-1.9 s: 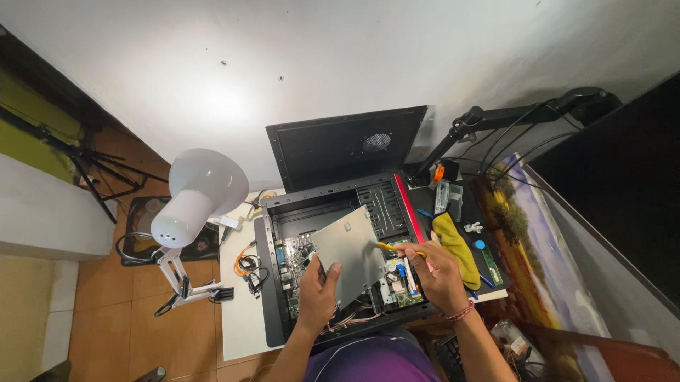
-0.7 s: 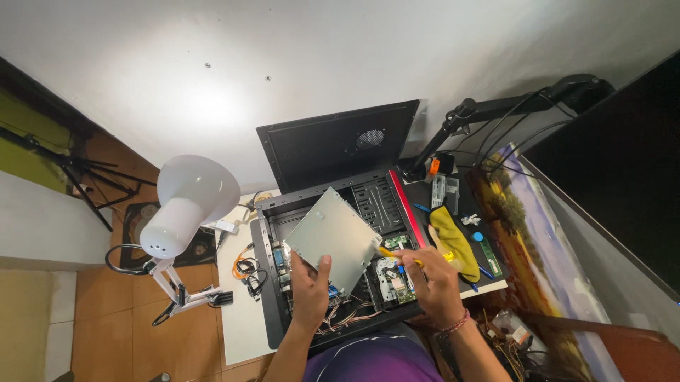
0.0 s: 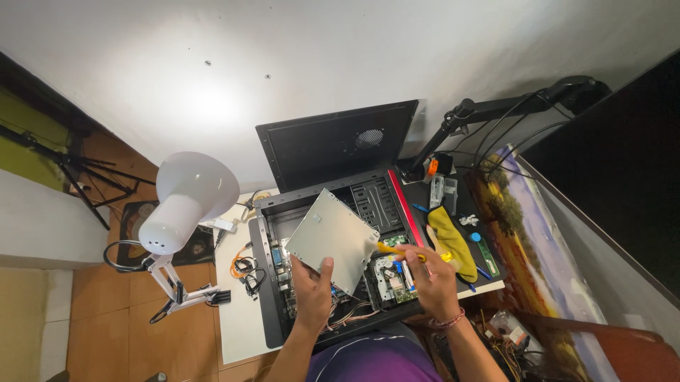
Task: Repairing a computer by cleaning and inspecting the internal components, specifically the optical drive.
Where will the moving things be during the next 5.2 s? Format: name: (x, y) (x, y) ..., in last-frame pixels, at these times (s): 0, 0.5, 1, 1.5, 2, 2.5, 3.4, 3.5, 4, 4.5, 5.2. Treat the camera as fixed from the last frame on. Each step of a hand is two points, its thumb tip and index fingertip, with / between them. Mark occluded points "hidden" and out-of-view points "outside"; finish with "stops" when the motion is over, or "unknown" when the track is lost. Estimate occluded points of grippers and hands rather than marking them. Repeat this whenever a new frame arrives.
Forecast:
silver metal drive cover plate: (333, 240) (337, 244) (337, 241) (328, 241) (328, 242) (327, 242) (333, 245) (337, 246) (376, 248) (392, 248) (419, 252)
small yellow-handled brush: (393, 250) (401, 242) (396, 256) (389, 268) (389, 258) (393, 250) (390, 280) (397, 275) (418, 278) (450, 266) (464, 278)
left hand: (330, 259)/(314, 240) (335, 263)/(318, 242) (338, 265)/(323, 247) (330, 261)/(328, 246) (332, 263)/(329, 252) (332, 263)/(330, 250) (328, 260)/(335, 253) (322, 262)/(337, 255) (344, 263)/(371, 245) (367, 270)/(380, 249) (381, 294)/(410, 258)
right hand: (404, 256)/(395, 251) (415, 245)/(408, 236) (412, 251)/(402, 250) (407, 257)/(394, 259) (406, 253)/(396, 251) (407, 253)/(396, 251) (409, 268)/(397, 269) (409, 269)/(397, 273) (430, 270)/(420, 273) (466, 259)/(456, 260) (481, 268)/(469, 269)

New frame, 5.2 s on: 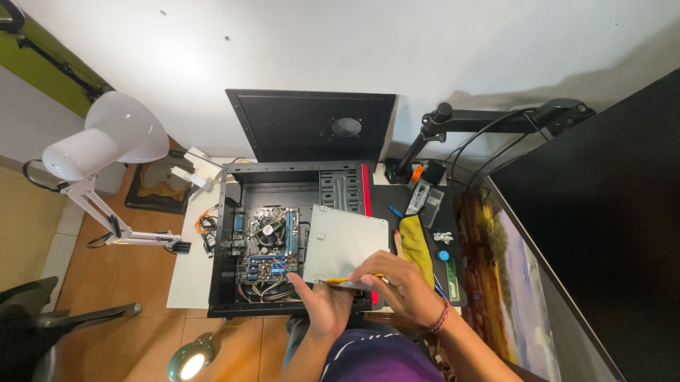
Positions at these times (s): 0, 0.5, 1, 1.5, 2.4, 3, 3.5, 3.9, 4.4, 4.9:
silver metal drive cover plate: (346, 247) (342, 247) (341, 236) (339, 242) (319, 226) (317, 229) (301, 212) (305, 206) (307, 206) (315, 199)
small yellow-handled brush: (346, 280) (378, 282) (390, 257) (401, 227) (325, 202) (298, 214) (317, 226) (303, 238) (332, 246) (339, 252)
left hand: (289, 275)/(338, 251) (295, 268)/(329, 245) (343, 263)/(311, 231) (330, 254)/(326, 235) (315, 240)/(313, 224) (310, 245)/(309, 231) (299, 252)/(295, 219) (303, 247)/(298, 217) (301, 238)/(295, 209) (310, 231)/(298, 207)
right hand: (367, 276)/(357, 273) (370, 284)/(369, 256) (379, 260)/(371, 241) (386, 230)/(381, 218) (334, 206)/(328, 200) (311, 213)/(303, 213) (320, 228)/(315, 229) (311, 239)/(306, 238) (347, 237)/(341, 241) (340, 256)/(334, 253)

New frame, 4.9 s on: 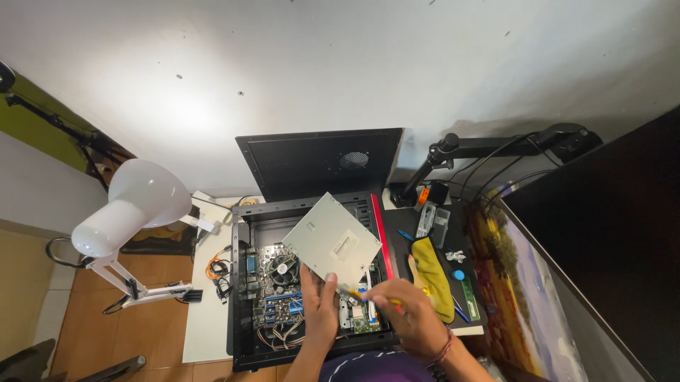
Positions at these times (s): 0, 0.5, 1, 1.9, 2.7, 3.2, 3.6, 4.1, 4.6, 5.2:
silver metal drive cover plate: (331, 243) (352, 250) (374, 260) (320, 290) (318, 314) (347, 275) (364, 226) (372, 210) (370, 217) (370, 217)
small yellow-handled brush: (370, 298) (402, 262) (412, 249) (416, 265) (406, 271) hidden hidden hidden hidden hidden
left hand: (332, 277)/(316, 252) (353, 282)/(339, 255) (374, 289)/(364, 264) (320, 314)/(302, 294) (318, 336)/(305, 320) (338, 296)/(325, 275) (327, 281)/(314, 266) (286, 314)/(281, 298) (286, 316)/(286, 312) (285, 319)/(282, 320)
right hand: (371, 303)/(364, 300) (415, 256)/(404, 258) (424, 244)/(416, 240) (413, 279)/(419, 269) (415, 268)/(418, 263) (381, 255)/(374, 251) (387, 227)/(380, 226) (391, 212)/(396, 208) (414, 223)/(414, 223) (402, 280)/(403, 270)

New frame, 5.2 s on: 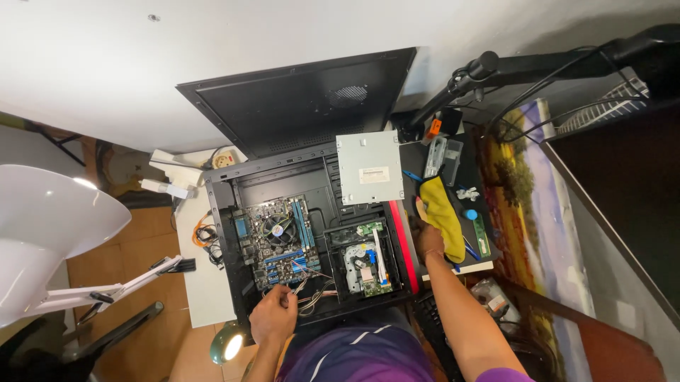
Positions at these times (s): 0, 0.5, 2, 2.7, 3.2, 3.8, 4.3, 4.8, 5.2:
small yellow-handled brush: hidden hidden hidden hidden (467, 217) (458, 151) (456, 162) (454, 172) (452, 180)
yellow cleaning cloth: (442, 215) (442, 215) (442, 215) (442, 215) (449, 206) (417, 141) (408, 137) stops
blue plastic pry tool: (413, 176) (413, 176) (413, 176) (413, 176) (413, 176) (413, 176) (423, 175) (434, 174) (444, 173)
right hand: (411, 229)/(411, 217) (416, 225)/(412, 222) (412, 229)/(418, 229) (448, 261)/(476, 240) (458, 234)/(464, 211) (447, 161)/(447, 139) (425, 181)/(422, 172) (425, 177)/(427, 173) (452, 186)/(458, 180)

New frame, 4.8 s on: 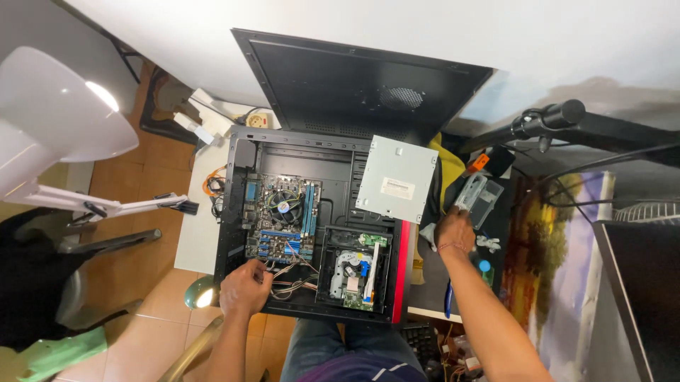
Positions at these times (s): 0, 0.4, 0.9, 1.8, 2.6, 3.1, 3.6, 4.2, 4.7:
small yellow-handled brush: (479, 224) (474, 230) (355, 256) (309, 250) (344, 254) (358, 263) (397, 283) (393, 275) (385, 278)
blue plastic pry tool: (466, 224) (467, 222) (318, 252) (203, 197) (166, 194) (225, 219) (198, 245) stops
left hand: (268, 273)/(263, 271) (269, 273)/(264, 271) (273, 271)/(270, 273) (215, 205)/(228, 201) (175, 207)/(183, 202) (224, 233)/(218, 225) (195, 218)/(192, 208) (320, 272)/(322, 250) (326, 276)/(323, 251)
right hand: (448, 215)/(452, 211) (470, 236)/(479, 234) (343, 262)/(339, 235) (291, 257)/(294, 245) (329, 255)/(332, 245) (343, 264)/(345, 254) (382, 280)/(390, 273) (379, 282)/(389, 278) (381, 281)/(391, 280)

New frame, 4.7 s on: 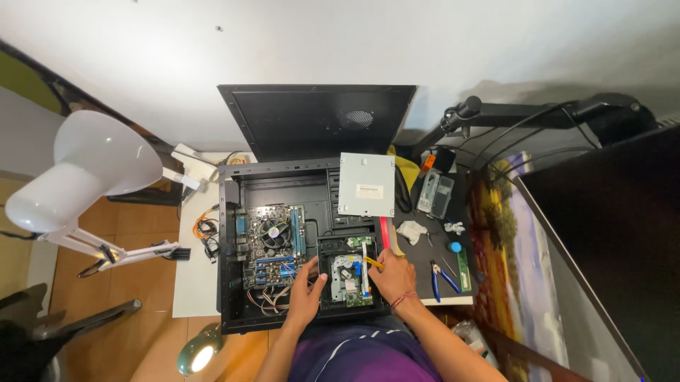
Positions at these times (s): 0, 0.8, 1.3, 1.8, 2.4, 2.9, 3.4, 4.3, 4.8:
small yellow-handled brush: (375, 263) (402, 243) (407, 240) (397, 233) (358, 233) (345, 236) (343, 242) (397, 239) (445, 219)
opened optical drive: (348, 274) (354, 260) (352, 258) (322, 253) (306, 225) (298, 226) (300, 241) (339, 238) (356, 258)
left hand: (324, 276)/(316, 258) (310, 272)/(324, 255) (316, 273)/(330, 259) (245, 252)/(295, 240) (219, 221)/(267, 224) (208, 221)/(257, 224) (229, 229)/(279, 225) (278, 244)/(307, 224) (327, 275)/(325, 235)
right hand: (373, 266)/(380, 263) (388, 249)/(395, 241) (388, 245)/(397, 241) (391, 225)/(377, 228) (355, 244)/(347, 249) (333, 256)/(328, 242) (337, 250)/(328, 256) (389, 248)/(387, 232) (444, 206)/(422, 205)

